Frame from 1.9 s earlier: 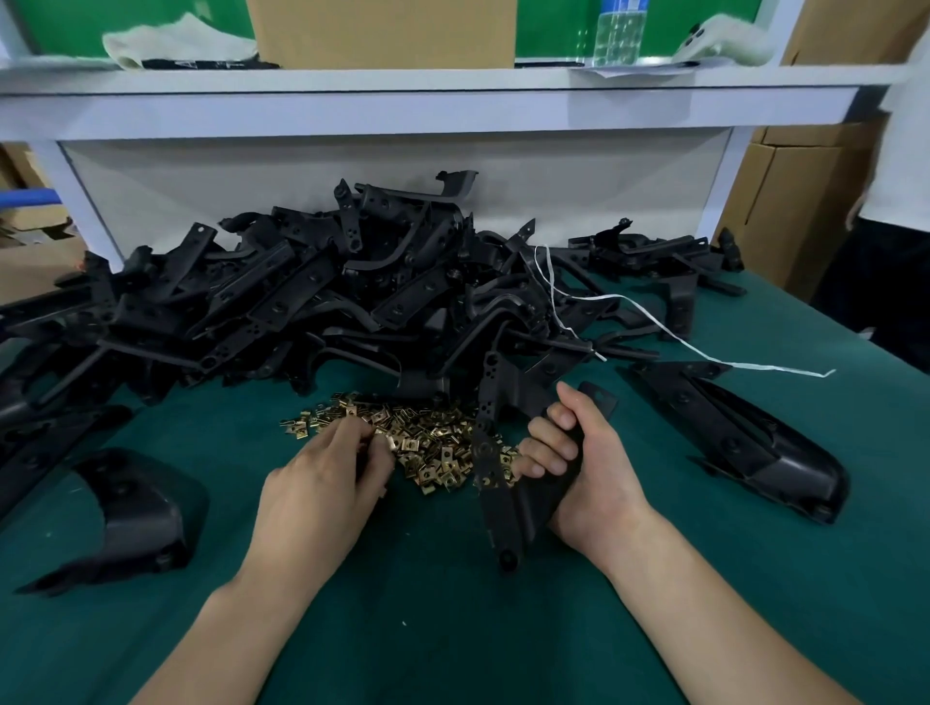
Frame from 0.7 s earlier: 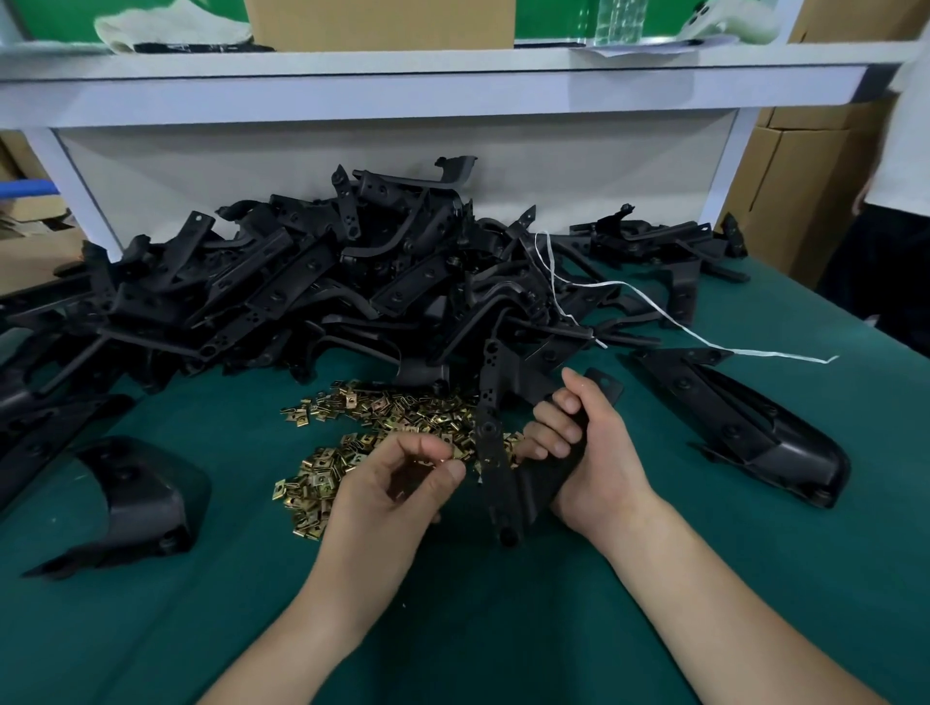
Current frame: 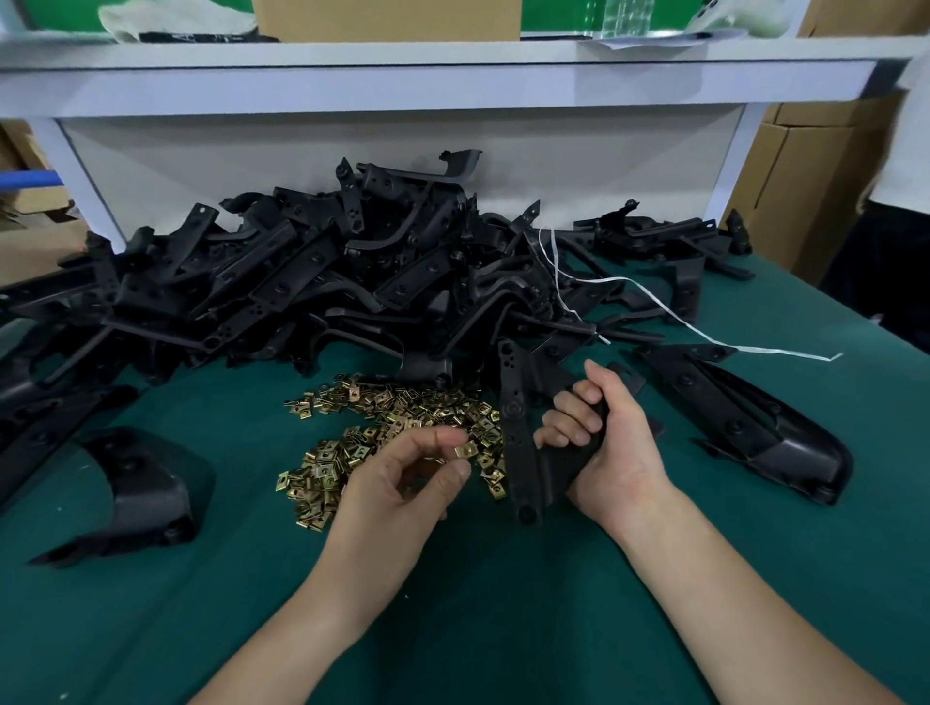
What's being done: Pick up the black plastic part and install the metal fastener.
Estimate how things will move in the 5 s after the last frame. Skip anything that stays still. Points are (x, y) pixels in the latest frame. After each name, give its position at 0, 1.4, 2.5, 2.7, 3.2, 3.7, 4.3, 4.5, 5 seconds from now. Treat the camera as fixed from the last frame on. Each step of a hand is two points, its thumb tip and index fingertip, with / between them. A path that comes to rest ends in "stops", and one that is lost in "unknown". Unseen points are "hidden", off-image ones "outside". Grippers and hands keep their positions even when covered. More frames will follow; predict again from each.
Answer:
black plastic bracket: (555, 462) (538, 483) (538, 479) (537, 481) (537, 485) stops
brass clip fastener: (465, 451) (474, 464) (473, 462) (474, 462) (481, 472) (482, 475) stops
left hand: (464, 464)/(470, 436) (471, 474)/(480, 454) (466, 469)/(478, 442) (466, 468)/(480, 447) (474, 478)/(482, 457) (473, 481)/(473, 435) (463, 475)/(492, 479) (468, 476)/(490, 495) (468, 475)/(487, 501)
right hand: (583, 359)/(594, 400) (558, 367)/(572, 411) (563, 367)/(577, 411) (562, 366)/(575, 412) (558, 367)/(571, 411) (552, 369)/(565, 414) stops

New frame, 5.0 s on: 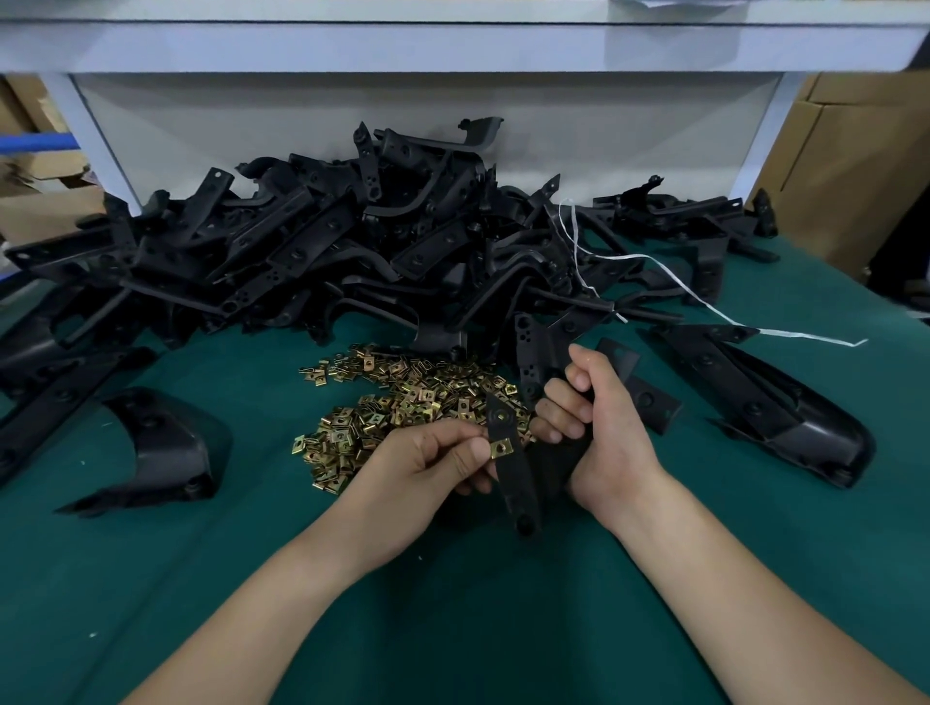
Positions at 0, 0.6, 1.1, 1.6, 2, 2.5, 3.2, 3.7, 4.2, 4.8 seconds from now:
brass clip fastener: (501, 448) (505, 438) (512, 432) (512, 430) stops
brass clip fastener: hidden hidden hidden hidden hidden hidden (425, 401) (409, 387) (414, 390) (443, 400)
left hand: (484, 443)/(502, 470) (470, 423)/(503, 436) (432, 438)/(392, 394) (402, 429)/(397, 413) (391, 416)/(394, 401) (401, 409)/(392, 396) (435, 418)/(415, 401) (409, 396)/(418, 386) (408, 400)/(414, 387) (435, 406)/(445, 385)
right hand: (566, 344)/(580, 386) (577, 342)/(590, 387) (585, 342)/(598, 384) stops

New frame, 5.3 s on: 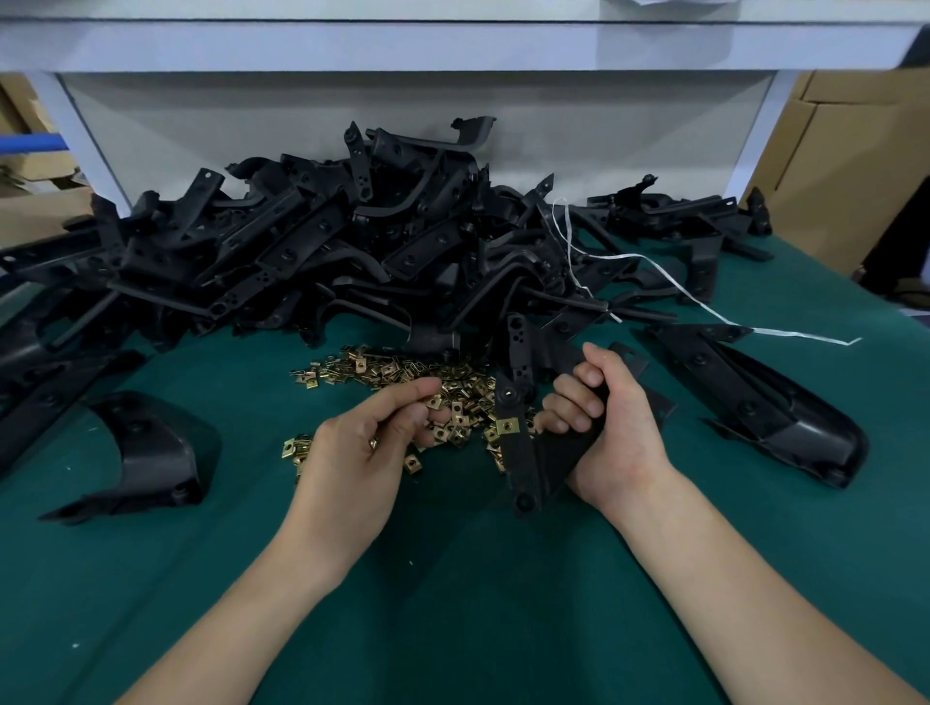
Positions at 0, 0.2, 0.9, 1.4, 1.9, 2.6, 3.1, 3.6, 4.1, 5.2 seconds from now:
brass clip fastener: (507, 426) (508, 425) (512, 420) (522, 408) (521, 410) (521, 415) (520, 418) (514, 424) stops
brass clip fastener: (433, 403) (429, 396) (446, 412) (506, 465) (508, 464) (510, 469) (510, 474) (513, 479) stops
left hand: (415, 405)/(439, 382) (412, 394)/(437, 399) (434, 401)/(459, 418) (499, 459)/(502, 478) (498, 457)/(510, 471) (497, 464)/(516, 468) (496, 473)/(523, 463) (499, 477)/(524, 474) (505, 477)/(524, 491) (498, 464)/(522, 498)

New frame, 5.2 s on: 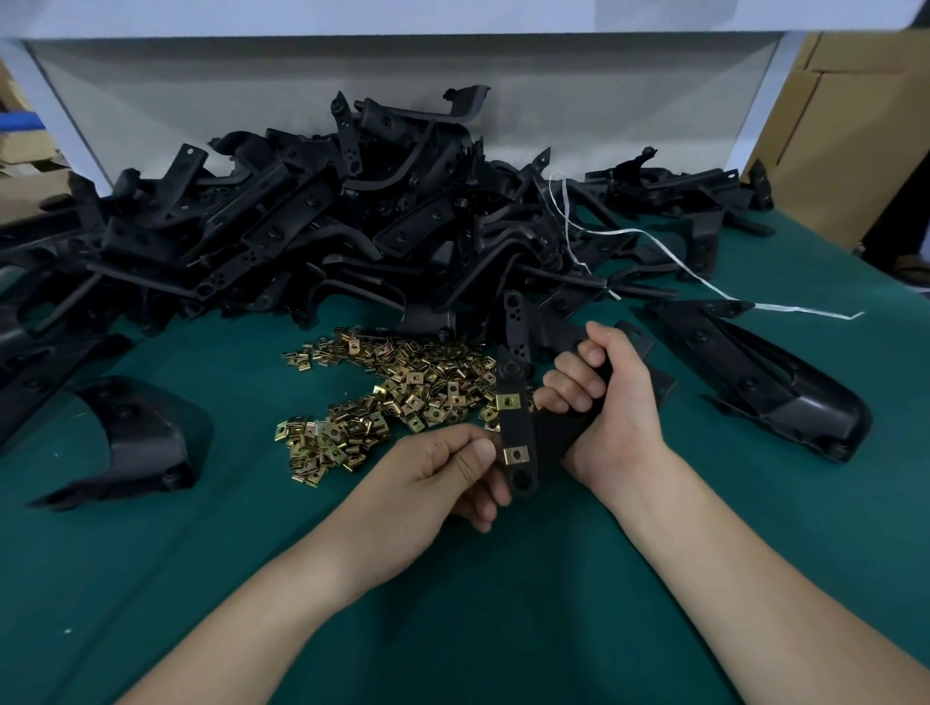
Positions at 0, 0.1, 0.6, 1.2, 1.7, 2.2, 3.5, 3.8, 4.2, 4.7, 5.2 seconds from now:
black plastic bracket: (549, 429) (548, 428) (546, 432) (547, 426) (548, 417) (448, 404) (479, 437) (480, 439) (478, 442) (475, 439) (471, 437)
brass clip fastener: (507, 401) (508, 402) (506, 410) (510, 392) (506, 376) (426, 326) (482, 363) stops
brass clip fastener: (516, 455) (515, 455) (514, 449) (514, 444) (499, 426) (373, 344) (424, 374) stops
left hand: (494, 442)/(519, 476) (499, 443)/(524, 481) (520, 449)/(509, 482) (478, 411)/(518, 443) (537, 444)/(525, 438) (367, 352)/(372, 328) (433, 395)/(410, 343) (431, 390)/(414, 357) (431, 397)/(419, 363) (432, 392)/(417, 356) (433, 400)/(417, 354)
right hand: (586, 322)/(595, 363) (587, 322)/(596, 363) (583, 324)/(593, 364) (588, 327)/(601, 364) (609, 326)/(606, 365) (530, 321)/(507, 294) (471, 391)/(470, 348) (471, 389)/(468, 344) (470, 394)/(461, 348) (470, 393)/(467, 345) (474, 394)/(470, 344)

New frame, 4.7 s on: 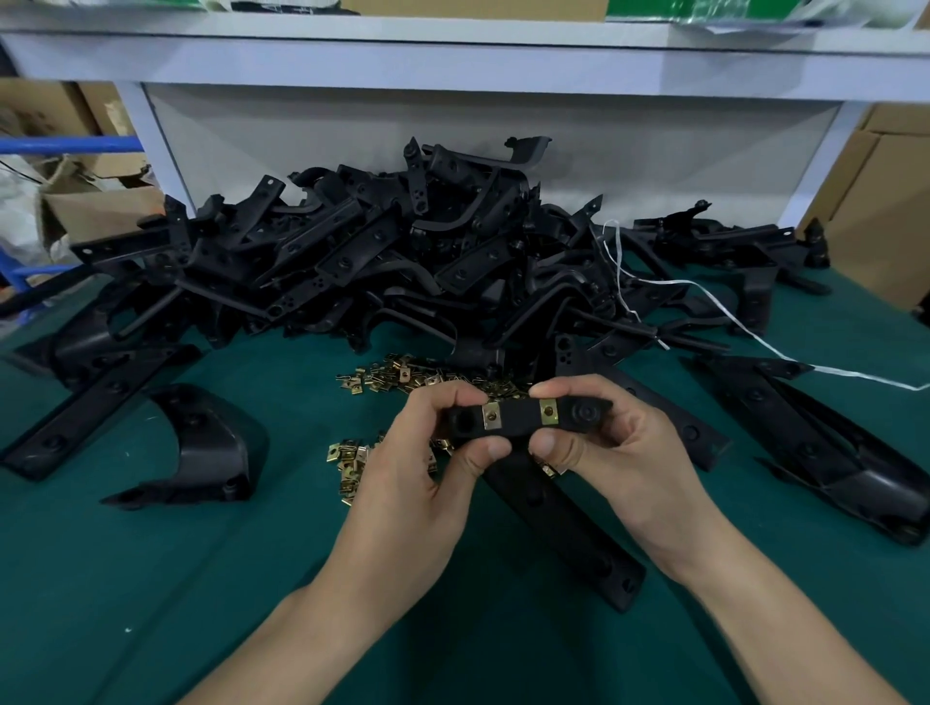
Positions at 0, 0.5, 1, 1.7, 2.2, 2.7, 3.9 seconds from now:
black plastic bracket: (538, 487) (537, 486) (538, 484) (489, 495) (516, 483) (512, 504) (507, 504)
brass clip fastener: (548, 411) (556, 413) (559, 409) (537, 401) (524, 397) (535, 419) (533, 421)
brass clip fastener: (491, 416) (498, 417) (503, 413) (482, 412) (470, 412) (482, 424) (482, 424)
left hand: (499, 436)/(487, 399) (500, 444)/(490, 399) (483, 426)/(489, 389) (518, 456)/(531, 394) (481, 443)/(475, 388) (486, 444)/(493, 400) (481, 443)/(486, 402)
right hand: (534, 439)/(534, 393) (545, 443)/(538, 392) (555, 439)/(542, 386) (500, 444)/(503, 416) (507, 452)/(523, 375) (528, 453)/(525, 403) (524, 443)/(525, 414)

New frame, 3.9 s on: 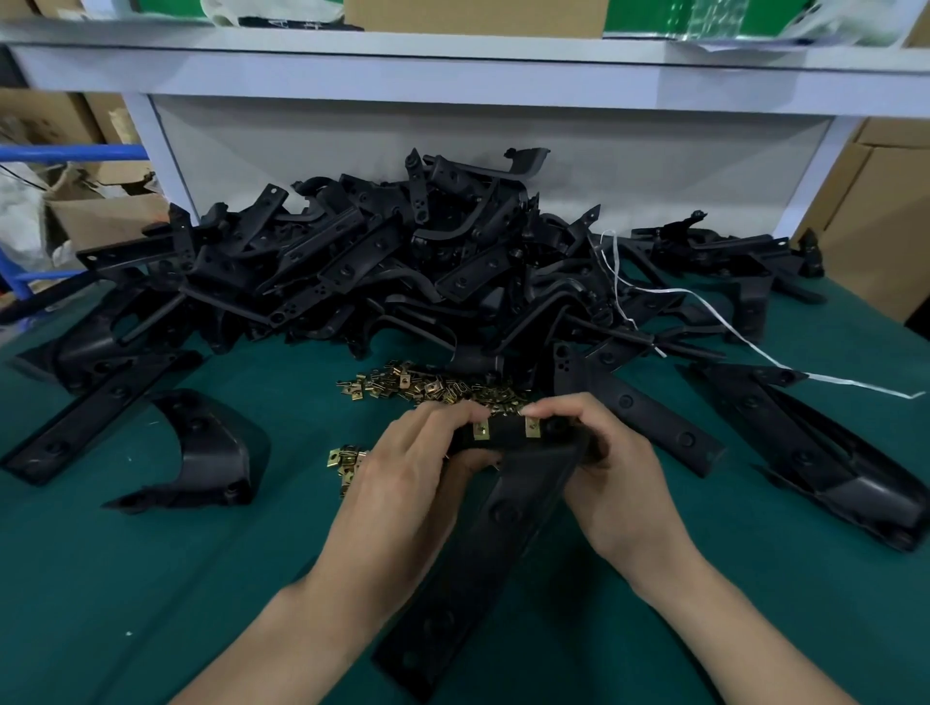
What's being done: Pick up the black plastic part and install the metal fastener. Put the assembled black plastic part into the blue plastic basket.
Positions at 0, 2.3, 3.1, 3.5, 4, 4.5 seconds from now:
curved black plastic bracket: (212, 461) (212, 461) (212, 461) (186, 414) (322, 369) (405, 455)
left hand: (480, 449)/(485, 408) (820, 648)/(762, 537) (462, 496)/(420, 418) (264, 453)/(204, 440) (306, 410)/(305, 379) (348, 416)/(415, 440)
right hand: (523, 449)/(524, 420) outside/(893, 634) (474, 458)/(489, 410) (507, 432)/(489, 404) (565, 412)/(562, 377) (579, 393)/(588, 337)

